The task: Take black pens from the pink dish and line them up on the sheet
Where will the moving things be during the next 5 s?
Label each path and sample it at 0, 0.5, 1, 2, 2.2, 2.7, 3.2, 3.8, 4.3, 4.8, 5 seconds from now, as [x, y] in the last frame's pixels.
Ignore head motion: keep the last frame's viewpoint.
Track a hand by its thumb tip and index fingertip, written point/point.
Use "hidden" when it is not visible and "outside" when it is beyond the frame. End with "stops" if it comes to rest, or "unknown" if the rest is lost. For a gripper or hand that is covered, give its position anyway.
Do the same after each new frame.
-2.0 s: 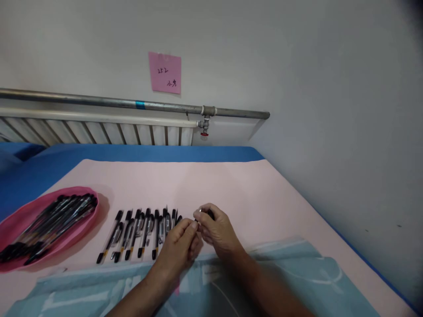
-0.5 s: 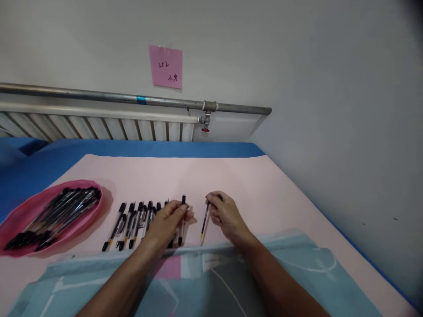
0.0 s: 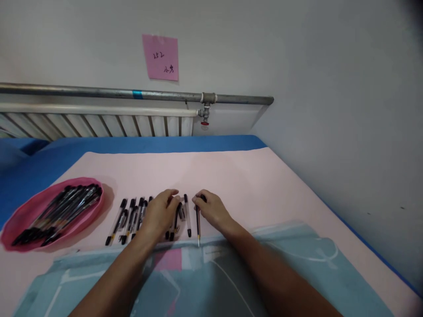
black ink refill: [198, 222] [198, 224] [196, 213] [186, 211] stops
pen cap with black clip: [203, 198] [198, 198] [203, 190] [198, 200] [199, 201] [195, 229] [197, 228] [185, 206] stops
left hand: [178, 196]/[179, 192] [165, 193]/[168, 193] [178, 201]/[182, 203] [173, 200]/[172, 210] [170, 199]/[169, 208] [168, 201]/[168, 210] [168, 202]/[168, 209] [165, 201]/[166, 207] [96, 186]/[102, 185] [55, 203]/[54, 201] [56, 203]/[59, 202]
right hand: [194, 198]/[194, 202] [191, 200]/[191, 204] [191, 189]/[192, 192] [190, 203]/[190, 206] [192, 204]/[190, 208] [196, 234]/[189, 237] [196, 232]/[188, 235] [195, 212]/[190, 201] [192, 209]/[188, 205] [192, 211]/[187, 208] [192, 211]/[188, 210]

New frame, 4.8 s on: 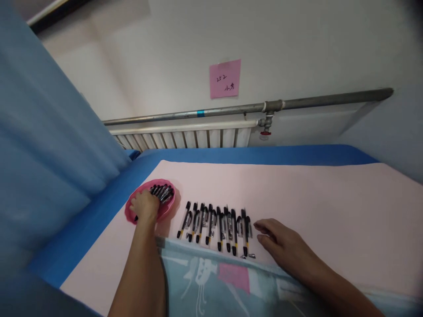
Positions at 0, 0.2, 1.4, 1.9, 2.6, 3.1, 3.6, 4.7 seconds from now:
clear pen barrel with black ends: hidden hidden [272, 236] [271, 235] [267, 234] [267, 232] stops
pen cap with black clip: hidden hidden [279, 221] [309, 213] [291, 225] stops
right hand: [260, 232]/[253, 227] [260, 232]/[253, 229] [274, 218]/[271, 231] [308, 203]/[299, 205] [270, 218]/[276, 227] [269, 217]/[274, 224] [269, 218]/[272, 224] [269, 219]/[269, 220]

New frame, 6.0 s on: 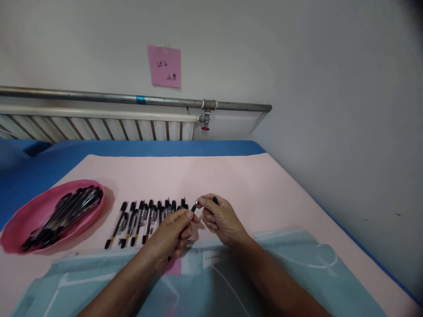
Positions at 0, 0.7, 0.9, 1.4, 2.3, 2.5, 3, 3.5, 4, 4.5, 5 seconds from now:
clear pen barrel with black ends: [192, 211] [195, 221] [186, 211] [189, 215] [199, 221] [196, 220] [195, 222] [192, 222] stops
black ink refill: [197, 203] [212, 201] [215, 200] [194, 218] [204, 212] [198, 213] [198, 213] [194, 215] stops
pen cap with black clip: [215, 201] [236, 189] [238, 188] [219, 197] [212, 198] [206, 199] [205, 201] [203, 202] [201, 219] [202, 227] [203, 225]
left hand: [193, 209]/[196, 220] [199, 218]/[200, 230] [196, 213]/[189, 223] [201, 218]/[190, 225] [176, 201]/[175, 212] [176, 201]/[176, 212] [176, 202]/[175, 213] [176, 203]/[173, 217] [176, 206]/[172, 219] [176, 207]/[170, 220] [176, 209]/[170, 221]
right hand: [202, 195]/[203, 201] [224, 182]/[226, 187] [224, 184]/[226, 188] [205, 195]/[208, 198] [200, 201]/[209, 204] [195, 204]/[202, 206] [195, 203]/[200, 208] [195, 205]/[198, 212] [193, 221]/[196, 229] [194, 233]/[202, 240] [195, 230]/[200, 239]

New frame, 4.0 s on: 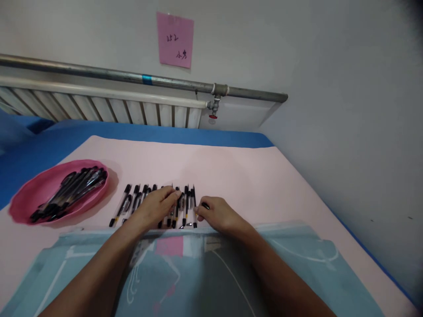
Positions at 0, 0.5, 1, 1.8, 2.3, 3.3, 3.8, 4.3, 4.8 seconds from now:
clear pen barrel with black ends: hidden hidden hidden hidden hidden [120, 165] [200, 202] [201, 201] [197, 199]
pen cap with black clip: hidden hidden hidden hidden hidden [126, 153] [212, 189] [213, 189] [217, 191]
left hand: [181, 191]/[176, 203] [181, 192]/[174, 205] [180, 195]/[174, 206] [178, 194]/[175, 202] [140, 173]/[141, 177] [127, 163]/[128, 158] [205, 206]/[209, 202] [206, 205]/[206, 202] [201, 202]/[198, 210]
right hand: [197, 208]/[200, 215] [197, 219]/[205, 226] [198, 216]/[203, 225] [209, 205]/[206, 205] [203, 202]/[202, 206] [204, 191]/[203, 197] [206, 186]/[203, 196] [211, 182]/[204, 191] [204, 187]/[207, 194]

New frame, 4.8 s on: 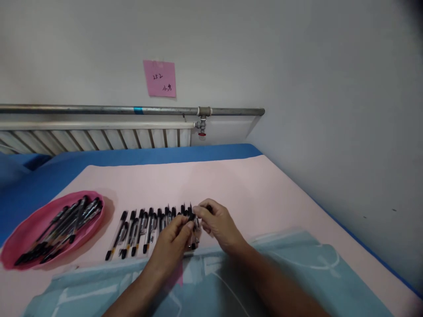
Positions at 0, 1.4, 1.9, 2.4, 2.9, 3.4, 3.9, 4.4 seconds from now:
clear pen barrel with black ends: [191, 218] [190, 220] [191, 220] [190, 220] [189, 218] [188, 219] [194, 235] [206, 221]
black ink refill: hidden hidden hidden hidden hidden [222, 200] [197, 231] [207, 223]
pen cap with black clip: [209, 209] [205, 211] [208, 211] [206, 212] [209, 211] [238, 202] [210, 208] hidden
left hand: [194, 222]/[193, 230] [193, 221]/[190, 234] [192, 222]/[190, 234] [192, 222]/[189, 234] [194, 218]/[190, 231] [193, 221]/[192, 226] [195, 222]/[192, 209] [184, 215]/[186, 211]
right hand: [196, 206]/[200, 212] [193, 210]/[196, 211] [193, 210]/[195, 213] [192, 210]/[193, 214] [194, 210]/[195, 213] [229, 186]/[231, 189] [199, 207]/[200, 211] [204, 204]/[206, 207]

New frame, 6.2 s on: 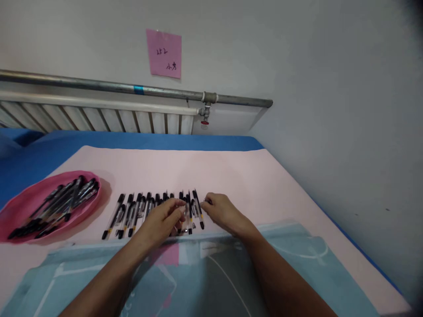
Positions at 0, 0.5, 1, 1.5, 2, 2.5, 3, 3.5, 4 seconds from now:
pen cap with black clip: hidden [215, 198] [204, 202] [200, 201] [202, 203] stops
left hand: [185, 207]/[187, 207] [186, 211]/[188, 212] [185, 214]/[188, 213] [185, 216]/[188, 214] [182, 212]/[186, 211] [181, 212]/[186, 211] [181, 212]/[185, 210] [180, 211]/[183, 209] [143, 187]/[148, 182]
right hand: [203, 203]/[205, 209] [211, 202]/[206, 197] [209, 202]/[203, 198] [203, 200]/[201, 202] [206, 203]/[205, 207] [208, 201]/[193, 195] [209, 207]/[191, 200] [209, 204]/[204, 203] [213, 201]/[207, 197]

